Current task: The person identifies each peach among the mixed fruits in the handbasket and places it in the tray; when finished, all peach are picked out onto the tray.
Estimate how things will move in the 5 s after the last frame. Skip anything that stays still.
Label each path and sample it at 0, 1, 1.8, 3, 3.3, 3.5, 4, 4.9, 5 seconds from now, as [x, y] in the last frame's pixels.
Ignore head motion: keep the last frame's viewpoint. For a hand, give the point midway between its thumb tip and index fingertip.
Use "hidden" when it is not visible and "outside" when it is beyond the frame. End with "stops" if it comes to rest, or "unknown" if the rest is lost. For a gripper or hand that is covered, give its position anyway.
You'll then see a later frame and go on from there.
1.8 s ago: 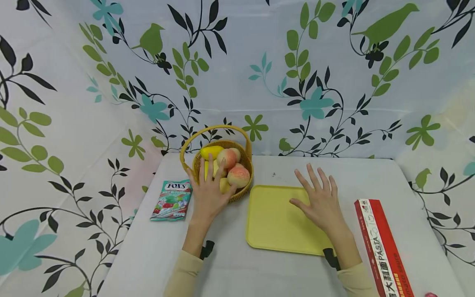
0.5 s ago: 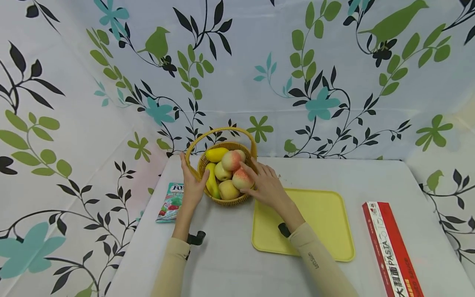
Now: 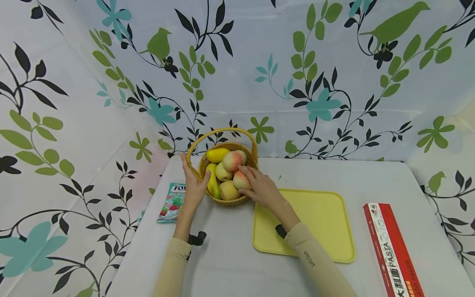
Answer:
pink and cream peach: [241, 179] [258, 176] [270, 191] [264, 194] stops
right hand: [235, 178] [253, 178] [267, 191] [267, 190] [265, 186] [259, 181] [231, 170] [222, 163] [222, 164]

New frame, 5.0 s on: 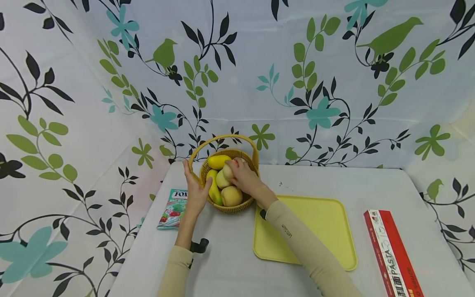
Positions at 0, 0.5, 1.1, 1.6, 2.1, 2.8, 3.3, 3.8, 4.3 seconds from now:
pale peach with pink blush: [231, 170] [235, 172] [262, 174] [290, 189] [287, 201] [294, 204] [298, 204] stops
right hand: [224, 170] [227, 174] [255, 175] [284, 190] [281, 201] [282, 200] [282, 196] [264, 188] [238, 175]

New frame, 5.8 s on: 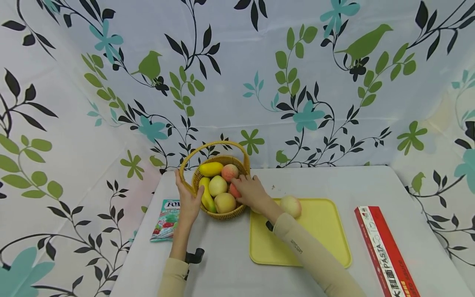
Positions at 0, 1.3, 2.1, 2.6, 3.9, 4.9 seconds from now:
reddish pink peach: [236, 190] [312, 193] [319, 203] [321, 206] stops
right hand: [229, 190] [304, 192] [312, 201] [312, 203] [228, 181] [222, 174]

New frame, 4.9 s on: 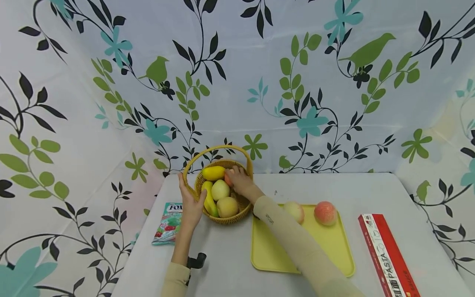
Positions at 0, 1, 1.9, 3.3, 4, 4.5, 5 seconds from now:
rosy pink peach: [230, 177] [240, 182] [266, 230] [271, 237] stops
right hand: [225, 178] [233, 183] [258, 229] [256, 231] [217, 196] [213, 195] [214, 201]

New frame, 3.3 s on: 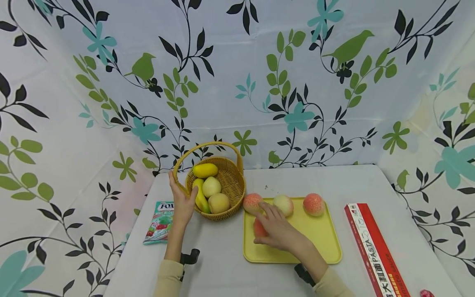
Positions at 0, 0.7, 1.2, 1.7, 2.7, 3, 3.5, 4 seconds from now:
round yellow pear-like fruit: [219, 203] [219, 203] [218, 206] [217, 204] [277, 204] [293, 223] [287, 235] [295, 232]
right hand: [248, 224] [209, 193] [205, 192] [206, 198] [266, 198] [282, 217] [278, 227] [291, 222]

